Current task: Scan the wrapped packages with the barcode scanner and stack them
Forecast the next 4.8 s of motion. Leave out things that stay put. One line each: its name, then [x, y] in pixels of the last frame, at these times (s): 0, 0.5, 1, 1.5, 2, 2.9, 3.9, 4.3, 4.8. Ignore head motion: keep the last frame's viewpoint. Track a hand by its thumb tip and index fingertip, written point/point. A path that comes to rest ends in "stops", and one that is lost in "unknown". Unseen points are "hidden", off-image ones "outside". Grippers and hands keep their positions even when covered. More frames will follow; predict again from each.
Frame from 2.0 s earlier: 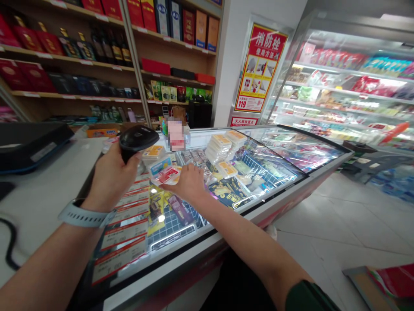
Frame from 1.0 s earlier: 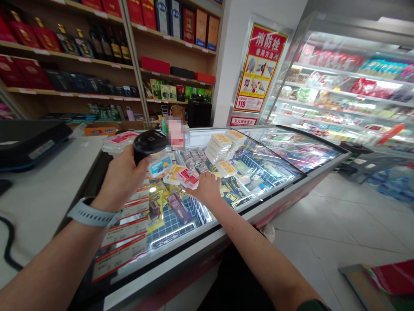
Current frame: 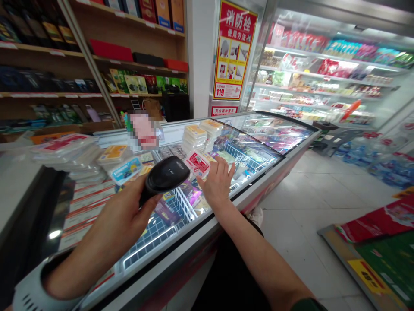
black barcode scanner: [164, 176] [163, 176] [164, 176] [125, 154] [110, 150] [84, 143] [121, 154] [149, 165] [150, 168]
wrapped package with red label: [199, 164] [197, 165] [197, 165] [211, 158] [211, 159] [209, 156] stops
wrapped package with yellow label: [146, 171] [146, 171] [146, 171] [146, 171] [146, 171] [147, 172] [186, 163] [191, 159] [191, 160]
left hand: [160, 194]/[160, 175] [159, 193]/[159, 174] [158, 192]/[159, 179] [125, 172]/[121, 163] unknown
right hand: [199, 175]/[209, 163] [199, 175]/[208, 164] [199, 174]/[208, 163] [209, 166]/[219, 160] [208, 163]/[219, 156] [139, 184]/[164, 166] [189, 175]/[196, 161] [192, 172]/[202, 159] [192, 172]/[201, 159]

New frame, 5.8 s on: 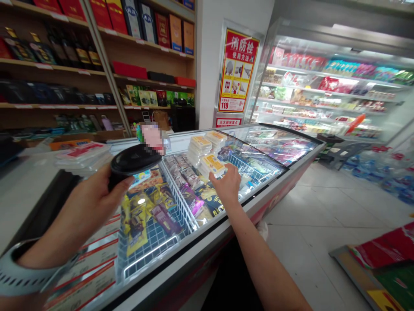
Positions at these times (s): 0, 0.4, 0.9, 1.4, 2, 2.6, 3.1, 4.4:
black barcode scanner: [133, 162] [114, 155] [98, 150] [97, 151] [111, 153] [135, 163] [151, 172] [155, 175]
wrapped package with blue label: [140, 177] [140, 177] [140, 177] [130, 180] [171, 189] [183, 175] [192, 168] [192, 168]
left hand: [132, 178]/[128, 171] [117, 172]/[112, 167] [99, 165]/[92, 157] [99, 165]/[94, 159] [111, 169]/[106, 163] [133, 178]/[131, 170] [151, 190]/[147, 176] [153, 194]/[150, 182]
right hand: [213, 173]/[224, 166] [214, 172]/[224, 167] [176, 178]/[176, 170] [148, 174]/[142, 168] [176, 200]/[183, 183] [183, 189]/[194, 176] [190, 181]/[202, 174] [191, 180]/[204, 171]

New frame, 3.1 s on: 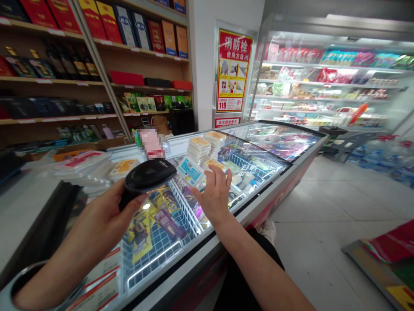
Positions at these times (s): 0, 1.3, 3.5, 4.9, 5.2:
black barcode scanner: [149, 176] [152, 179] [67, 153] [119, 164] [125, 167]
wrapped package with blue label: [191, 170] [192, 169] [214, 163] stops
wrapped package with yellow label: [124, 166] [124, 166] [124, 166] [177, 191] [179, 190]
left hand: [149, 195]/[145, 181] [151, 199]/[148, 187] [77, 170]/[72, 164] [122, 180]/[118, 172] [124, 181]/[122, 173]

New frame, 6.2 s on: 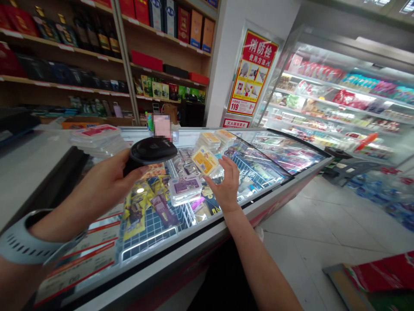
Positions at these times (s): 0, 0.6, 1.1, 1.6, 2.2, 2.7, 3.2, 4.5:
black barcode scanner: [151, 152] [169, 166] [170, 167] [170, 167] [166, 164] [151, 154] [142, 147] [152, 156]
wrapped package with yellow label: [205, 161] [208, 159] [208, 160] [204, 157] [203, 156] [196, 165] [191, 163] [193, 163]
wrapped package with purple label: [186, 186] [186, 186] [186, 186] [186, 186] [186, 186] [186, 186] [186, 186] [201, 163]
left hand: [149, 168]/[148, 158] [166, 183]/[168, 169] [167, 183]/[170, 169] [166, 182]/[169, 169] [161, 181]/[164, 166] [148, 167]/[145, 162] [140, 161]/[139, 154] [150, 171]/[149, 161]
right hand: [206, 175]/[218, 161] [209, 173]/[221, 160] [209, 174]/[220, 160] [201, 171]/[213, 158] [199, 171]/[214, 157] [192, 166]/[205, 165] [189, 167]/[203, 163] [200, 177]/[214, 163]

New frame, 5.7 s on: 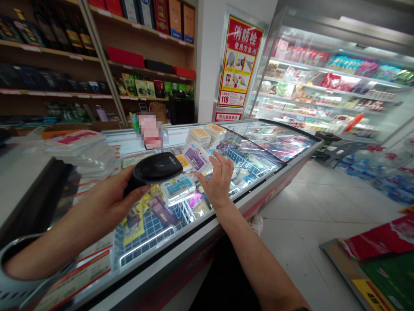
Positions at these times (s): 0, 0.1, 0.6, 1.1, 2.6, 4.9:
black barcode scanner: [156, 168] [156, 168] [156, 168] [157, 169] [161, 176] [133, 157]
wrapped package with purple label: [196, 157] [196, 157] [196, 157] [195, 157] [197, 156] [180, 159]
left hand: [152, 187]/[152, 174] [152, 187]/[152, 175] [152, 186]/[155, 171] [152, 187]/[152, 176] [153, 194]/[157, 172] [129, 169]/[127, 165]
right hand: [195, 171]/[208, 157] [195, 172]/[208, 158] [195, 172]/[208, 158] [195, 171]/[206, 158] [196, 169]/[208, 157] [192, 192]/[181, 172]

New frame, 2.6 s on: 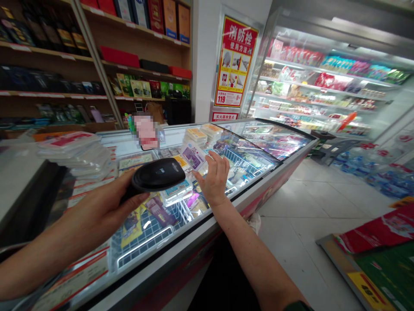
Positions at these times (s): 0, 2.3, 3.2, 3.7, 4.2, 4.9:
black barcode scanner: [157, 176] [128, 158] [142, 162] [149, 166] [149, 166] [153, 170]
wrapped package with purple label: [193, 156] [177, 159] stops
wrapped package with blue label: [176, 189] [175, 186] [189, 156] [190, 157] stops
left hand: [149, 194]/[153, 173] [125, 171]/[123, 167] [137, 179]/[139, 164] [142, 185]/[143, 171] [143, 185]/[143, 174] [146, 187]/[149, 175]
right hand: [193, 169]/[204, 157] [189, 191]/[178, 172] [187, 166]/[199, 154] [189, 166]/[202, 155] stops

